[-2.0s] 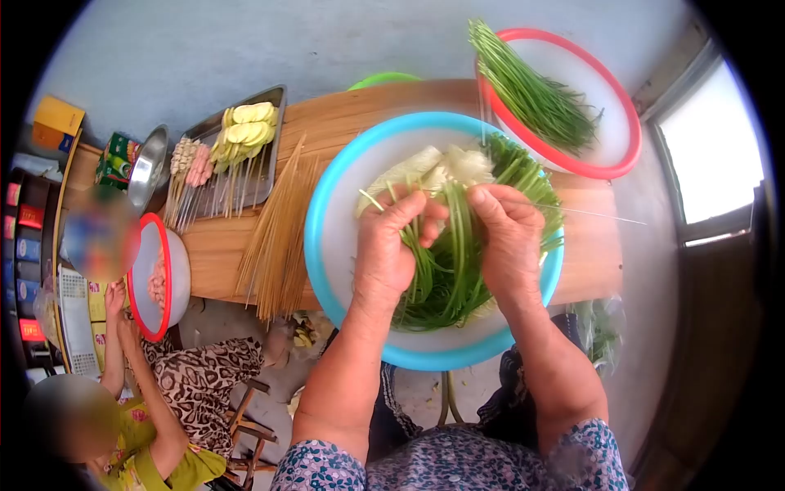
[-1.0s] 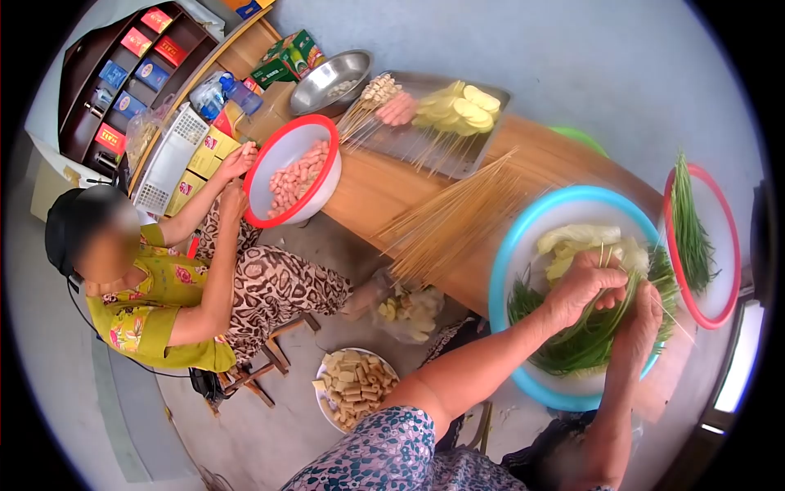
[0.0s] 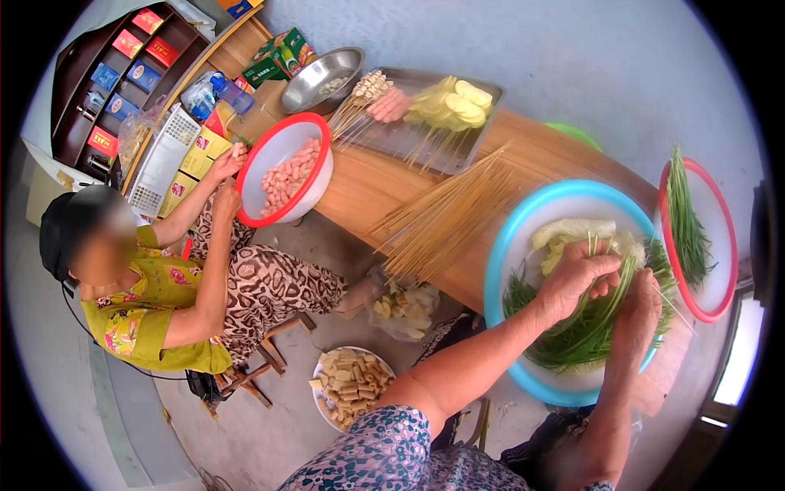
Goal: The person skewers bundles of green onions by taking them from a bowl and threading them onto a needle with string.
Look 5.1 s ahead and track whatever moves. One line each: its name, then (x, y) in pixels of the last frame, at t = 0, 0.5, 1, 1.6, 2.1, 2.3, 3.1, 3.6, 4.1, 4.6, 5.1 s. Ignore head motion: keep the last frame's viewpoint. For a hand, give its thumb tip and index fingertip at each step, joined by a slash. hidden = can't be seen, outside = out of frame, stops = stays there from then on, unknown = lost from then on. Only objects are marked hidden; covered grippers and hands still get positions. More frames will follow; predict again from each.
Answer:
thin metal skewer: (660, 292) (656, 296) hidden hidden hidden hidden hidden hidden hidden (675, 288) (683, 300)
bunch of green onions: (611, 301) (610, 304) (613, 306) (615, 302) (615, 300) (614, 300) (613, 301) (618, 301) (626, 284) (621, 281) (626, 288)
left hand: (617, 258)/(614, 270) (615, 269)/(612, 279) (618, 267)/(619, 272) (618, 265)/(622, 268) (615, 269)/(617, 274) (614, 268)/(616, 274) (615, 275)/(616, 280) (611, 271)/(608, 284) (596, 221)/(599, 228) (606, 229)/(605, 223) (604, 249)/(608, 239)
right hand: (650, 273)/(634, 268) (646, 274)/(628, 272) (657, 273)/(636, 273) (654, 272)/(638, 263) (654, 271)/(641, 262) (653, 270)/(640, 261) (652, 272)/(639, 262) (661, 273)/(647, 266) (675, 249)/(660, 245) (653, 256)/(646, 253) (661, 262)/(650, 259)

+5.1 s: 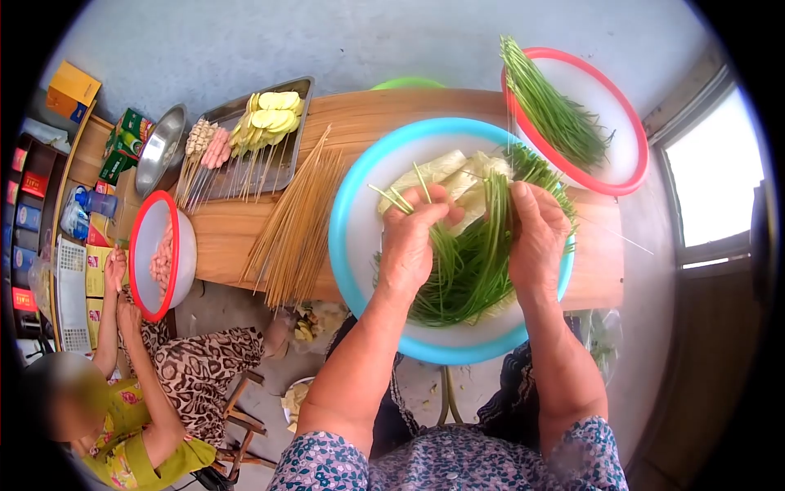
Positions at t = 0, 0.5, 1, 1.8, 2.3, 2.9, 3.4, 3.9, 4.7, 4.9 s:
thin metal skewer: (574, 216) (565, 214) (559, 213) (552, 213) (554, 217) (565, 221) (562, 221) (557, 219) (571, 481) outside
bunch of green onions: (491, 233) (489, 235) (485, 233) (487, 232) (490, 238) (493, 235) (491, 235) (494, 244) outside outside
left hand: (444, 205)/(446, 190) (448, 197)/(452, 196) (443, 188)/(451, 196) (451, 193)/(457, 195) (450, 193)/(450, 177) (445, 188)/(455, 180) (450, 190)/(460, 184) (470, 205)/(481, 203) outside outside
right hand: (523, 188)/(510, 188) (518, 194)/(509, 195) (514, 194)/(503, 196) (514, 196)/(503, 196) (517, 199)/(505, 200) (519, 201)/(508, 200) (519, 202)/(508, 199) (528, 198)/(507, 198) (668, 434)/(658, 397) outside

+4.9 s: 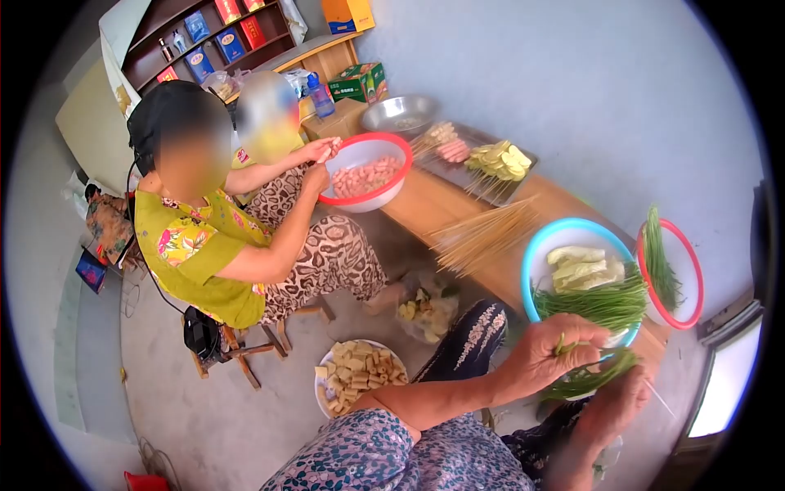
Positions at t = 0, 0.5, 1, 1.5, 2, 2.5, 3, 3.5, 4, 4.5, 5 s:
thin metal skewer: (645, 382) (608, 415) (598, 393) (582, 381) (563, 387) (579, 379) (602, 394) stops
bunch of green onions: (589, 377) (543, 404) (528, 392) (530, 380) (523, 375) (550, 356) (568, 369) (569, 375) stops
left hand: (593, 357)/(601, 336) (568, 388)/(573, 374) (562, 377)/(564, 363) (559, 366)/(561, 354) (551, 360)/(552, 354) (557, 339)/(557, 336) (575, 353)/(576, 352) (579, 359)/(578, 359) (578, 364)/(577, 363) (577, 357)/(577, 357) (578, 353)/(576, 354)
right hand: (643, 366)/(621, 369) (600, 404)/(580, 380) (586, 377)/(571, 376) (593, 400)/(605, 385) (569, 414)/(562, 411) (589, 396)/(591, 388) (582, 379)/(592, 367) stops

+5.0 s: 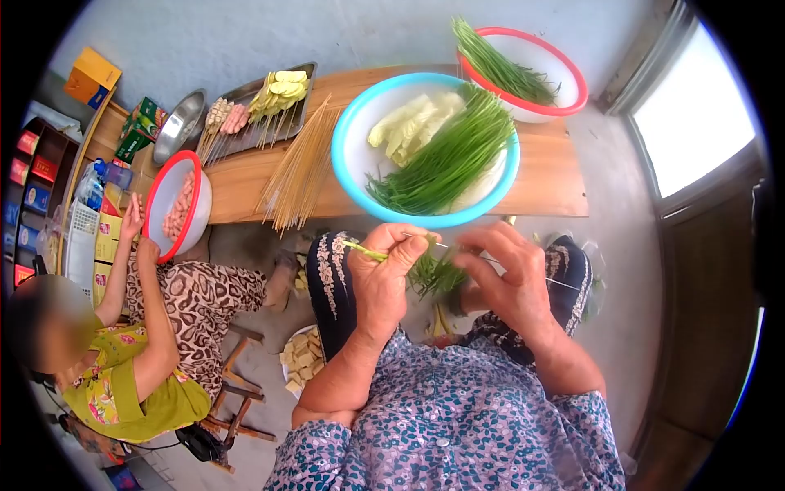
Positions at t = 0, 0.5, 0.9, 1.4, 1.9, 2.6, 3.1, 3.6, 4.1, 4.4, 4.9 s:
thin metal skewer: (493, 260) (497, 258) (490, 259) (490, 279) (496, 259) (491, 253) (488, 257) (505, 247) (538, 255) (555, 253) (565, 252)
bunch of green onions: (434, 270) (443, 264) (440, 268) (440, 288) (448, 264) (446, 269) (444, 272) (445, 257) (460, 269) (472, 253) (493, 254)
left hand: (423, 235)/(426, 235) (426, 242)/(425, 231) (432, 253)/(428, 240) (434, 275)/(433, 263) (434, 252)/(434, 236) (438, 246)/(439, 241) (442, 247)/(440, 244) (417, 234)/(416, 227) (437, 236)/(434, 224) (430, 228)/(428, 216) (451, 242)/(425, 215)
right hand: (463, 262)/(466, 240) (503, 263)/(498, 254) (495, 267)/(494, 258) (493, 286)/(493, 277) (499, 266)/(498, 254) (476, 261)/(480, 245) (466, 264)/(470, 246) (498, 272)/(507, 250) (508, 255)/(493, 241) (538, 245)/(520, 235) (549, 239)/(530, 230)

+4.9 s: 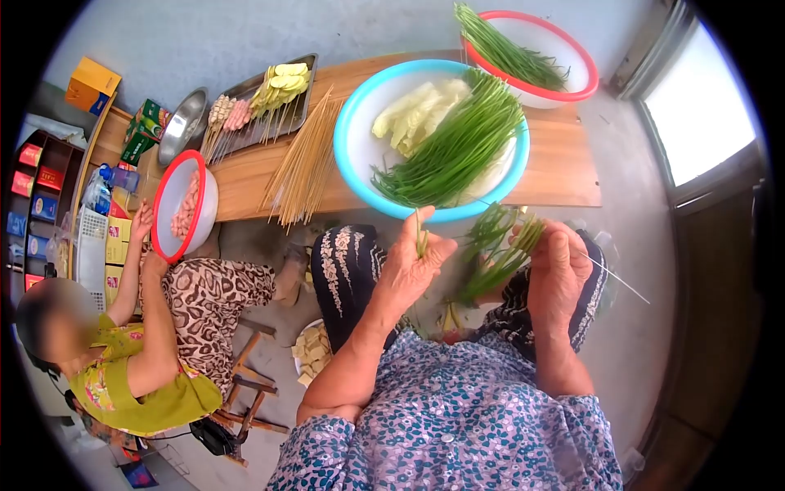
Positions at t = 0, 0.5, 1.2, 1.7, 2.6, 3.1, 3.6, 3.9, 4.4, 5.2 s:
thin metal skewer: (577, 250) (563, 268) (565, 264) (563, 264) (551, 267) (551, 266) (546, 256) (557, 243) (573, 238) (558, 264)
bunch of green onions: (500, 252) (478, 248) (483, 245) (478, 250) (475, 259) (477, 259) (479, 258) (482, 258) (504, 254) (487, 260)
left hand: (455, 239)/(429, 209) (495, 285)/(481, 299) (496, 265)/(490, 250) (421, 223)/(437, 217) (414, 217)/(430, 209) (416, 216)/(430, 209) (435, 227)/(450, 222) (394, 219)/(413, 213) (426, 252)/(421, 216) (410, 231)/(419, 224)
right hand: (560, 237)/(540, 225) (511, 243)/(503, 230) (512, 238)/(507, 227) (528, 242)/(518, 233) (523, 253)/(513, 244) (524, 252)/(516, 244) (522, 244)/(508, 236) (543, 229)/(527, 221) (569, 225)/(552, 219) (532, 251)/(524, 239)

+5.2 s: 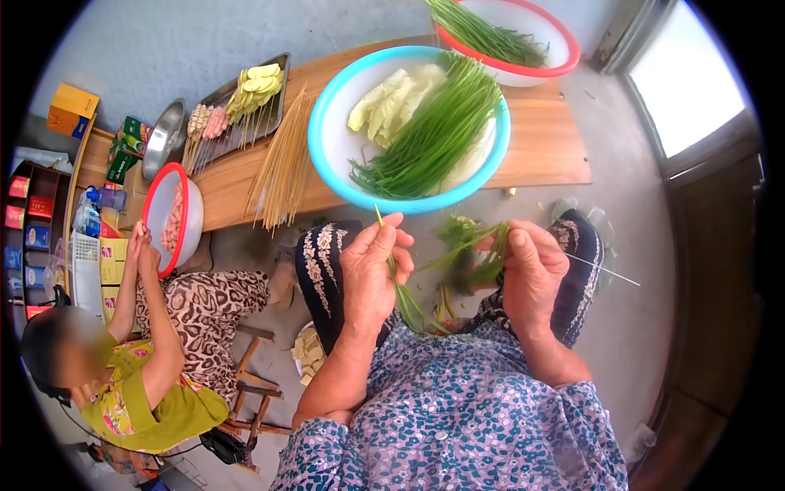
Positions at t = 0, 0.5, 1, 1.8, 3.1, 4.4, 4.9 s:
thin metal skewer: (546, 248) (535, 247) (532, 247) (506, 228) (513, 229) (507, 229) (502, 226)
bunch of green onions: (469, 249) (454, 252) (449, 250) (446, 257) (454, 251) (448, 253) (446, 251)
left hand: (385, 225)/(396, 217) (394, 225)/(413, 214) (394, 224)/(411, 213) (414, 238)/(416, 222) (425, 245)/(417, 224) (422, 245)/(416, 234) (408, 245)/(383, 204)
right hand: (516, 237)/(507, 224) (499, 237)/(491, 227) (494, 238)/(485, 228) (493, 222)/(477, 217) (506, 226)/(490, 228) (505, 227)/(491, 227) (513, 222)/(500, 222)

